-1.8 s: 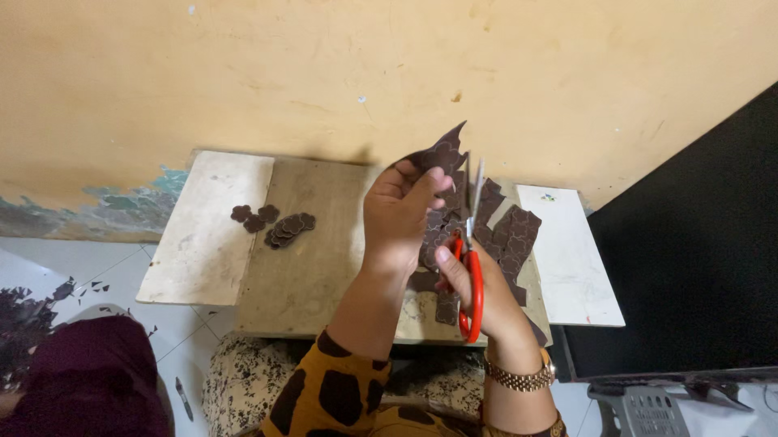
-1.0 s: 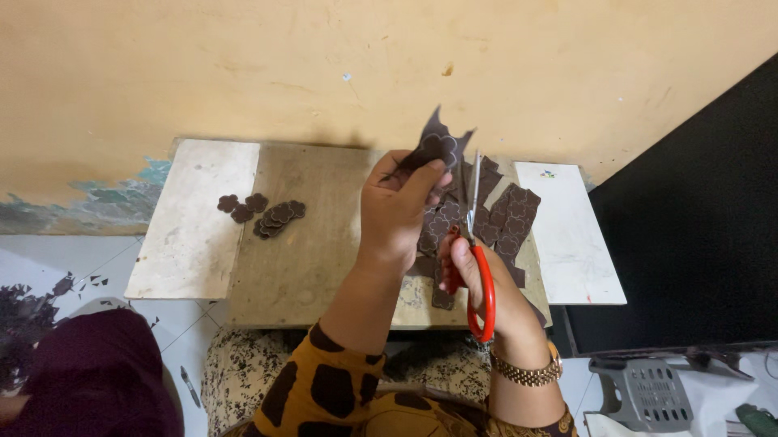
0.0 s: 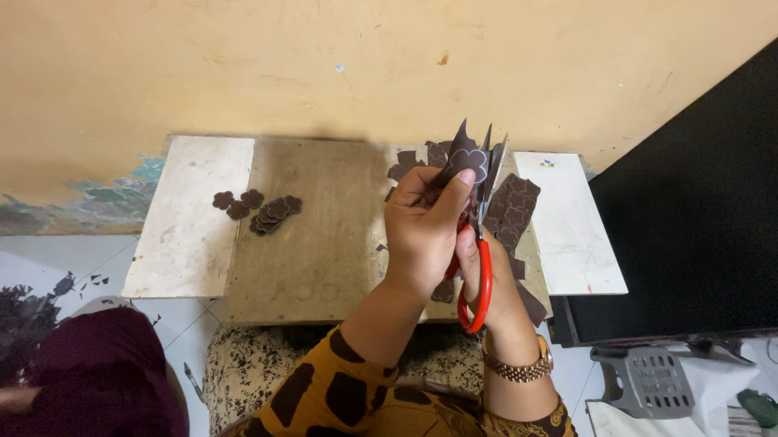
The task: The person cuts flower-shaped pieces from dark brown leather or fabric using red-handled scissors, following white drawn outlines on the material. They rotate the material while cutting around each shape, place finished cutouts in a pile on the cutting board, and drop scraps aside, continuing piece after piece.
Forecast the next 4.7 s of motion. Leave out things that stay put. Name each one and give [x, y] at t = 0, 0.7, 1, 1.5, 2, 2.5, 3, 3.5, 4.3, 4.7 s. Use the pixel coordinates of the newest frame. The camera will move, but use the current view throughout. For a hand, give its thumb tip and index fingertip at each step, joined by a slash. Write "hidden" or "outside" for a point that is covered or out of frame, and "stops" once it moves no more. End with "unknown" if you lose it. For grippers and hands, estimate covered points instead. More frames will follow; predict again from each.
brown leather piece with one flower outline: [468, 165] [469, 167] [465, 169] [454, 170] [450, 172] [455, 180] [461, 191] [462, 187] [445, 186] [442, 180]
left hand: [464, 177]/[459, 187] [463, 180]/[459, 190] [460, 178]/[455, 188] [450, 182]/[446, 181] [451, 180]/[449, 175] [454, 189]/[454, 181] [458, 195]/[453, 192] [460, 191]/[448, 196] [442, 186]/[442, 183] [440, 186]/[436, 179]
right hand: [466, 232]/[440, 239] [472, 234]/[447, 248] [474, 243]/[453, 253] [470, 250]/[456, 266] [465, 251]/[455, 268] [470, 253]/[459, 272] [477, 254]/[459, 277] [468, 243]/[453, 263] [463, 250]/[457, 273] [460, 250]/[462, 276]

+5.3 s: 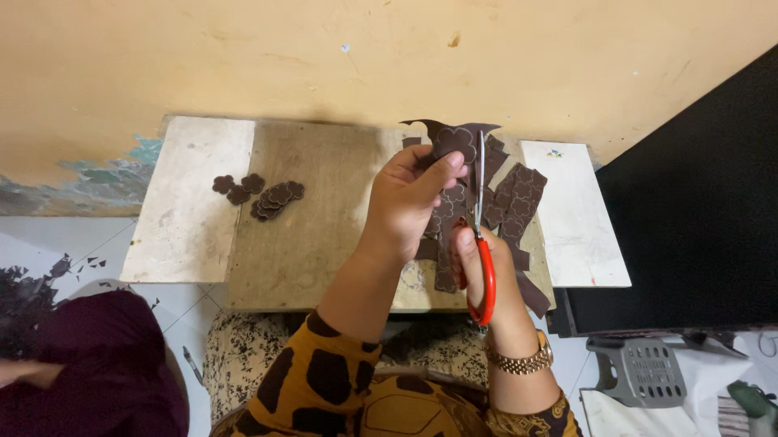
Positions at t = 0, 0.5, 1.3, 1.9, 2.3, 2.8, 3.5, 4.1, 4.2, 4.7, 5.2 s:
red-handled scissors: [478, 232] [489, 232] [490, 235] [486, 238] [480, 242] [480, 242] [488, 242] [494, 241] [493, 240] [485, 239] [481, 243]
brown leather piece with one flower outline: [455, 147] [472, 162] [472, 167] [461, 167] [454, 167] [460, 168] [469, 178] [475, 182] [474, 182] [460, 185] [452, 179]
left hand: [454, 162]/[454, 158] [470, 176]/[462, 176] [471, 183]/[464, 186] [456, 180]/[455, 178] [451, 172]/[450, 175] [457, 177]/[457, 180] [467, 184]/[464, 176] [475, 189]/[469, 184] [473, 190]/[466, 184] [453, 185]/[453, 178] [446, 178]/[445, 173]
right hand: [465, 232]/[456, 259] [481, 233]/[454, 240] [481, 235]/[456, 252] [473, 240]/[463, 263] [467, 248]/[461, 269] [469, 250]/[459, 265] [485, 253]/[458, 269] [485, 239]/[464, 262] [484, 240]/[464, 262] [474, 243]/[465, 268] [467, 245]/[463, 270]

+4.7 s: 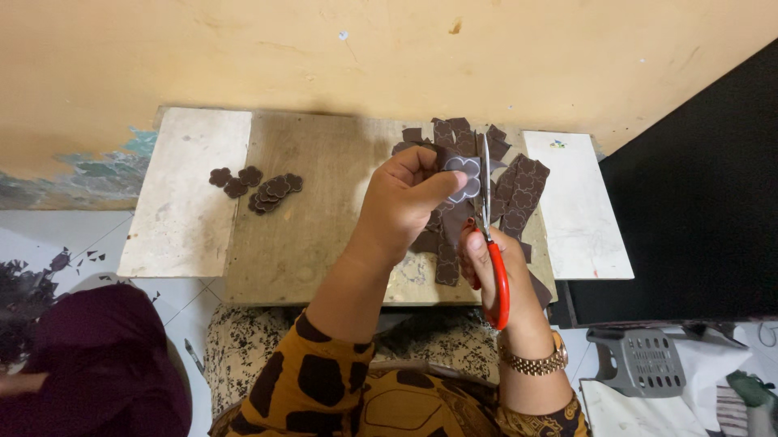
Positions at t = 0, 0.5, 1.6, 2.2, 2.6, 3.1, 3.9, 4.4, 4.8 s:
brown leather piece with one flower outline: [461, 177] [453, 171] [460, 160] [464, 157] [467, 169] [468, 172] [463, 173] [458, 172] [454, 168]
left hand: [454, 177]/[454, 170] [447, 170]/[445, 164] [462, 173]/[457, 171] [464, 169]/[460, 171] [467, 175]/[463, 181] [467, 179]/[463, 185] [464, 177]/[463, 180] [460, 177]/[462, 176] [456, 172]/[459, 174]
right hand: [475, 235]/[466, 261] [468, 238]/[464, 263] [472, 236]/[453, 257] [475, 231]/[457, 261] [478, 242]/[449, 250] [478, 233]/[457, 260] [473, 240]/[454, 257] [472, 240]/[462, 262] [469, 240]/[462, 265]

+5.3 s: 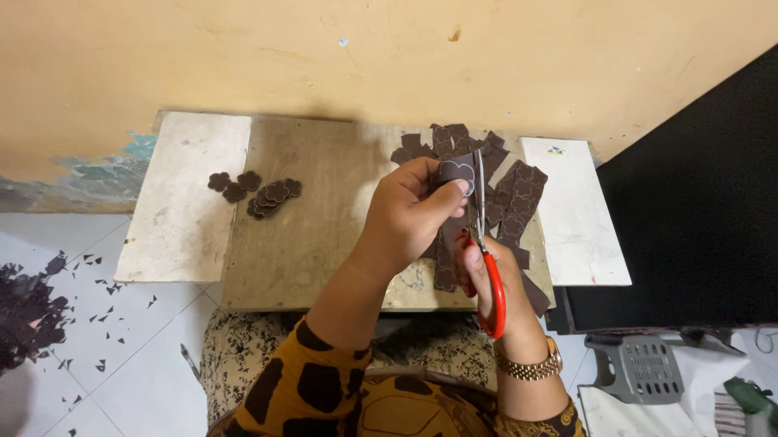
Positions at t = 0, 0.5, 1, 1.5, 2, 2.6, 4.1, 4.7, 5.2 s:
left hand: [460, 185]/[461, 184] [460, 188]/[461, 189] [470, 193]/[472, 198] [462, 187]/[464, 189] [459, 191]/[462, 200] [453, 192]/[453, 202] [455, 184]/[457, 195] [458, 187]/[456, 197] [461, 192]/[460, 200]
right hand: [473, 248]/[462, 271] [469, 255]/[453, 262] [479, 249]/[454, 265] [478, 245]/[461, 272] [473, 253]/[451, 259] [470, 251]/[463, 274] [470, 247]/[457, 268] [468, 253]/[455, 270] [473, 255]/[450, 266]

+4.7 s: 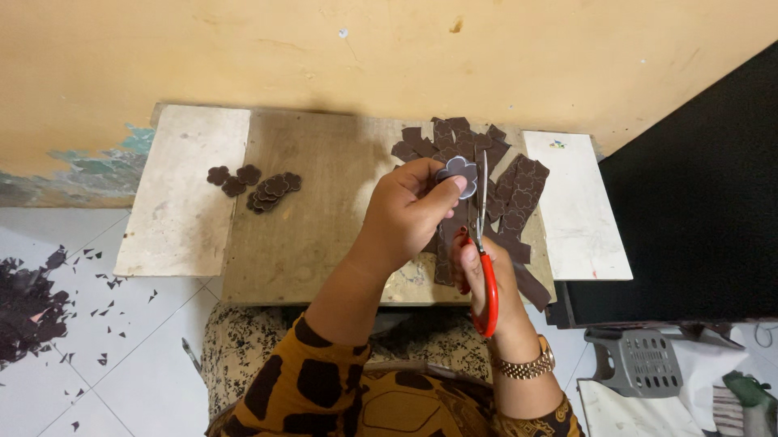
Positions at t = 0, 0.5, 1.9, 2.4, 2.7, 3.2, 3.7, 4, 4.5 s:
red-handled scissors: [479, 245] [480, 244] [478, 233] [478, 239] [489, 250] [502, 253] [494, 261] [495, 261] [501, 245]
brown leather piece with one flower outline: [458, 176] [464, 179] [427, 165] [255, 174] [267, 171] stops
brown leather strip with three flower outlines: hidden hidden hidden hidden hidden [438, 163] [438, 163] [435, 165] [414, 154]
left hand: [459, 182]/[457, 191] [463, 187]/[461, 195] [414, 167]/[423, 163] [273, 164]/[230, 155] [384, 215]/[348, 183] [442, 252]/[405, 207] [424, 206]/[400, 182] [418, 194]/[407, 188] [407, 162]/[404, 148]
right hand: [469, 247]/[456, 265] [474, 250]/[451, 260] [458, 231]/[456, 251] [464, 239]/[463, 257] [480, 243]/[468, 262] [493, 248]/[479, 264] [481, 254]/[470, 274] [480, 252]/[470, 271] [478, 233]/[467, 255]

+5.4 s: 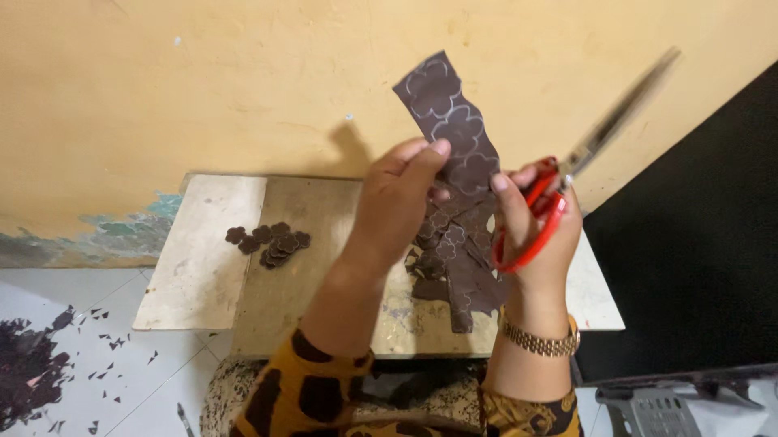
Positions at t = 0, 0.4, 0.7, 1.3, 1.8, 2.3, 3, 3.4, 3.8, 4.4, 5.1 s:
red-handled scissors: [563, 180] [535, 230] [480, 262] [480, 269] [481, 269] [477, 270] [481, 271] [478, 277] [475, 282] [481, 284] [490, 285]
brown leather strip with three flower outlines: [453, 131] [417, 176] [409, 178] [421, 187] [419, 191] [417, 187] [429, 186] [432, 180] [433, 178] [451, 180] [458, 184]
left hand: [439, 148]/[457, 161] [456, 208]/[461, 202] [451, 208]/[451, 213] [461, 212]/[462, 205] [461, 215]/[462, 217] [456, 212]/[453, 218] [460, 220]/[466, 219] [453, 218]/[457, 207] [450, 217]/[453, 203] [458, 224]/[458, 191] [470, 227]/[468, 221]
right hand: [496, 179]/[514, 179] [487, 238]/[488, 236] [453, 271]/[446, 263] [463, 272]/[450, 278] [470, 268]/[453, 291] [462, 268]/[456, 295] [472, 273]/[460, 298] [467, 278]/[459, 304] [459, 282]/[458, 306] [471, 286]/[457, 299] [483, 288]/[462, 305]

